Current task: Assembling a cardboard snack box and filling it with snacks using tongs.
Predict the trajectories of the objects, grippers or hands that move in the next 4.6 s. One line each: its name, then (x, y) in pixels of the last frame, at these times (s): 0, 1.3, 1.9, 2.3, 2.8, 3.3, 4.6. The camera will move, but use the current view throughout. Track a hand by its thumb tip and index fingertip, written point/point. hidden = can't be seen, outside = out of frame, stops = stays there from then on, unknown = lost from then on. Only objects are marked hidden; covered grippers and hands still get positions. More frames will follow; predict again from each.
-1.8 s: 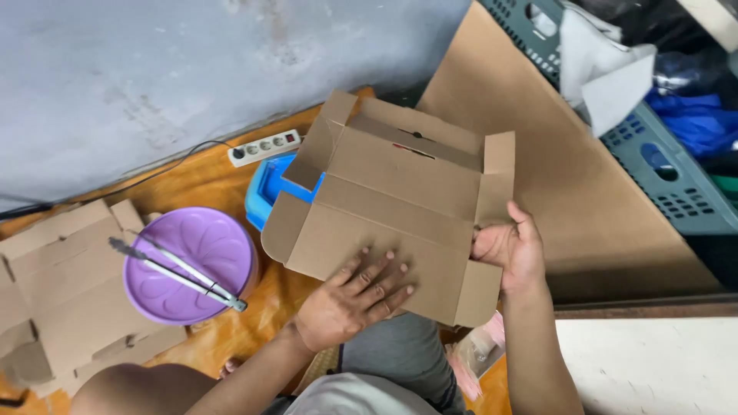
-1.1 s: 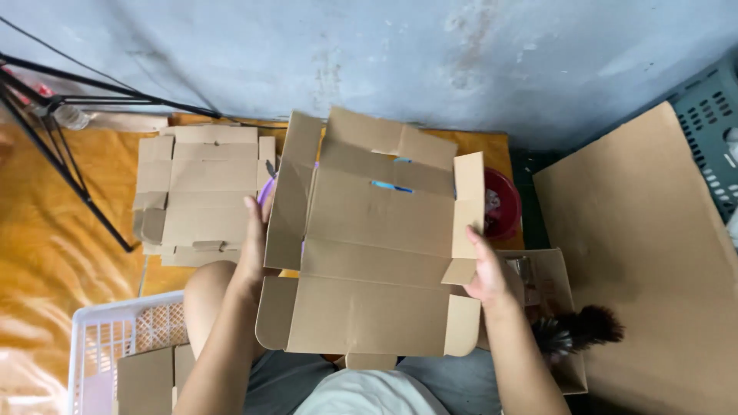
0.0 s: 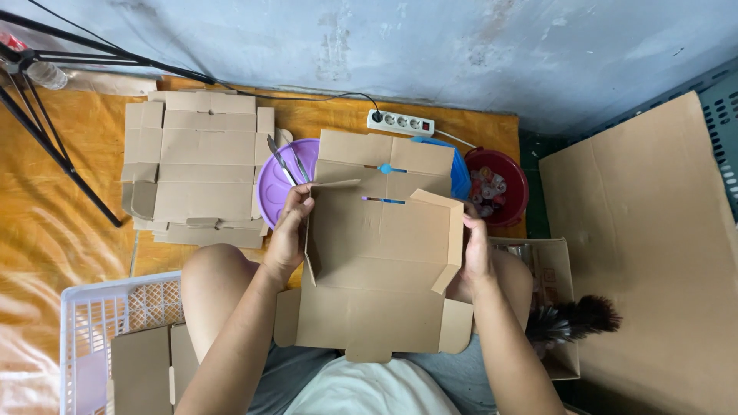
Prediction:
brown cardboard snack box: (378, 248) (372, 273) (373, 266) (370, 138) (399, 168) (374, 207) (366, 214)
left hand: (312, 202)/(317, 186) (330, 213)/(324, 198) (347, 208)/(352, 199) (333, 198)/(309, 180) (267, 215)/(296, 193) (297, 195)/(314, 196) (286, 183)/(300, 196)
right hand: (462, 215)/(451, 200) (439, 219)/(443, 208) (482, 209)/(481, 190) (453, 224)/(459, 211) (457, 222)/(462, 203) (465, 217)/(449, 213) (447, 219)/(450, 198)

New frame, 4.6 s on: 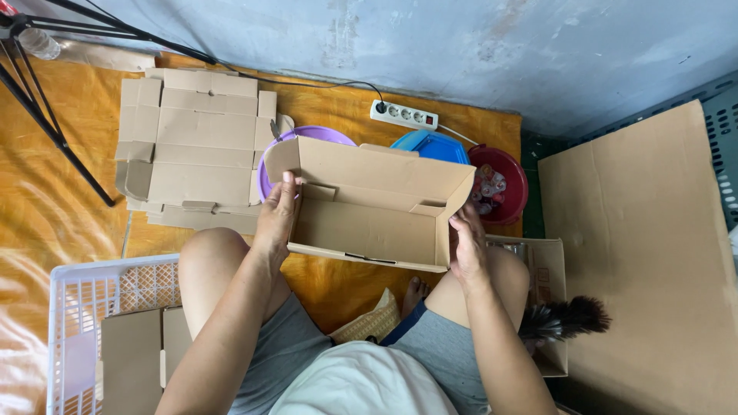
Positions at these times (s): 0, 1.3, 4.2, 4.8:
brown cardboard snack box: (369, 205) (375, 225) (454, 174) (454, 174)
Vit water cup with red label: hidden hidden (546, 373) (583, 311)
left hand: (290, 170)/(302, 184) (302, 187)/(308, 182) unknown
right hand: (451, 215)/(454, 194) (450, 208)/(445, 201) (560, 376)/(559, 377) (601, 316)/(583, 320)

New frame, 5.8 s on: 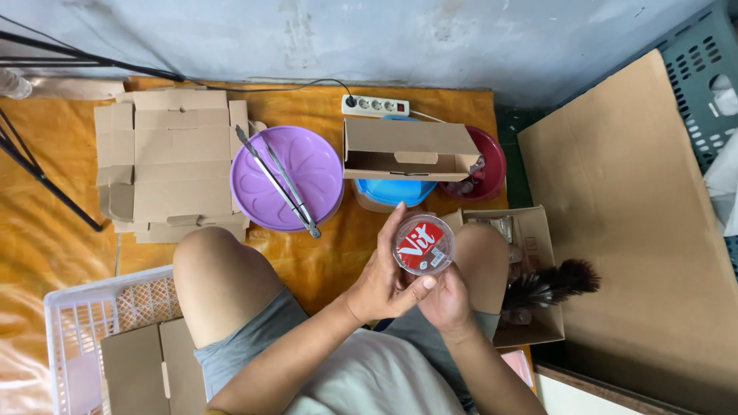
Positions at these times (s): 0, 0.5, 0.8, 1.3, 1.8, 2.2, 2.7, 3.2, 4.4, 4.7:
Vit water cup with red label: (423, 246) (419, 246) (416, 242) (413, 235) (408, 233) (400, 226) (435, 202) (437, 170) (429, 160) (438, 162)
left hand: (434, 283)/(400, 204) (427, 283)/(400, 203) (412, 276)/(399, 201) (404, 258)/(398, 199) (404, 258)/(396, 195) (404, 235)/(390, 194) (375, 174)/(361, 132) (367, 136)/(364, 125) (358, 131)/(360, 113) (351, 141)/(338, 108)
right hand: (443, 245)/(413, 245) (434, 274)/(444, 221) (429, 267)/(432, 220) (425, 255)/(429, 223) (424, 249)/(431, 215) (393, 263)/(434, 208) (414, 222)/(443, 191) (434, 191)/(449, 159) (439, 181)/(434, 150) (511, 190)/(504, 194)

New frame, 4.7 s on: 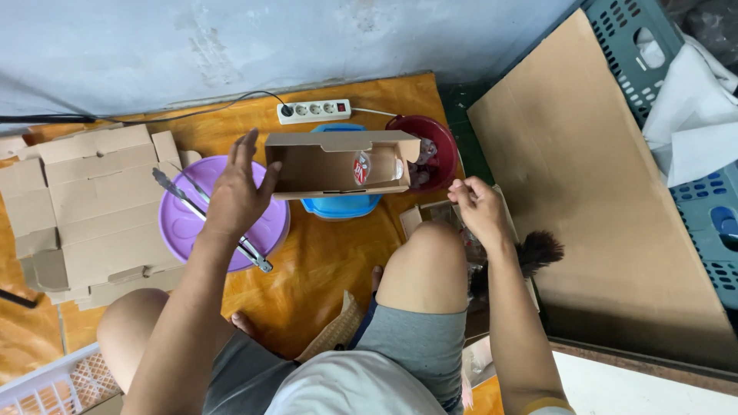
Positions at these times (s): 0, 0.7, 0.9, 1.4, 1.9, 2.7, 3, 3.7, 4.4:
left hand: (277, 167)/(254, 133) (108, 281)/(115, 284) (98, 299)/(106, 300) (80, 315)/(89, 321) (78, 314)/(87, 322) (79, 314)/(91, 321) (78, 316)/(89, 325) (114, 294)/(111, 304) (235, 208)/(215, 177)
right hand: (457, 183)/(452, 188) (438, 177)/(432, 168) (428, 181)/(421, 169) (419, 186)/(414, 169) (418, 188)/(410, 175) (405, 186)/(406, 184) (409, 190)/(408, 185) (415, 185)/(413, 178) (407, 165)/(400, 179)

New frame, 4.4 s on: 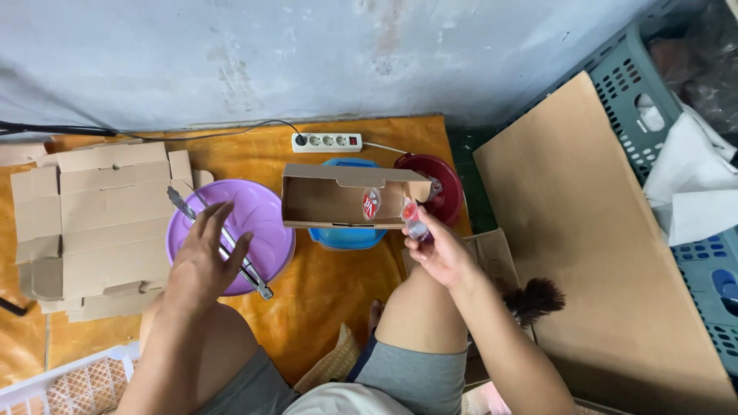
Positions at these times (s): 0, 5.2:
small jelly cups: (414, 221) (363, 184)
left hand: (248, 234)/(232, 203) (121, 267)/(131, 256)
right hand: (418, 205)/(410, 218) (574, 362)/(578, 362)

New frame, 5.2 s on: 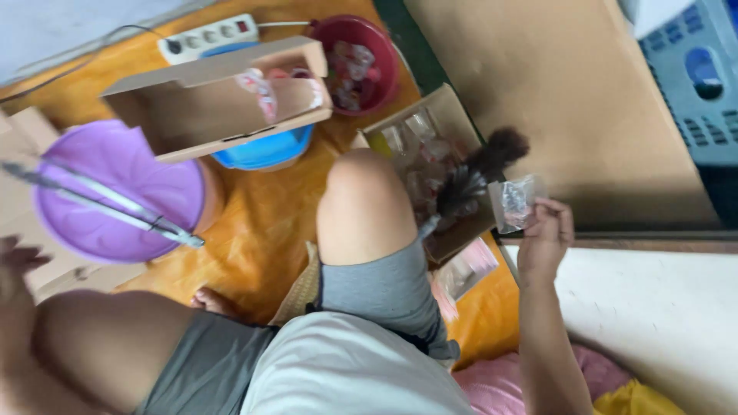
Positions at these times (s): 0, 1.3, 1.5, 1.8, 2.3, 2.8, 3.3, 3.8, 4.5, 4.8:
small clear plastic bag: (515, 203) (194, 236) (208, 216) (184, 214) (159, 213) (56, 232) (25, 227) (12, 224) (96, 100) (136, 98)
metal tongs: (110, 205) (110, 205) (110, 205) (110, 205) (110, 205) (117, 182) (81, 240) (107, 242) (155, 145) (183, 142)
round purple lid: (119, 193) (119, 193) (119, 193) (119, 193) (119, 193) (119, 193) (119, 193) (119, 193) (138, 180) (151, 175)
left hand: (7, 258)/(21, 242) (172, 217)/(182, 220) (154, 209)/(135, 196) (193, 221)/(183, 218) (165, 221)/(131, 195) (22, 239)/(18, 226) outside (34, 233)/(24, 217) (120, 215)/(88, 223) (128, 226)/(114, 225)
right hand: (540, 208)/(543, 207) (210, 202)/(207, 198) (220, 191)/(220, 186) (222, 207)/(217, 199) (189, 214)/(187, 209) (176, 222)/(169, 192) (194, 265)/(174, 232) (185, 263)/(180, 232) (245, 204)/(232, 180) (265, 200)/(253, 178)

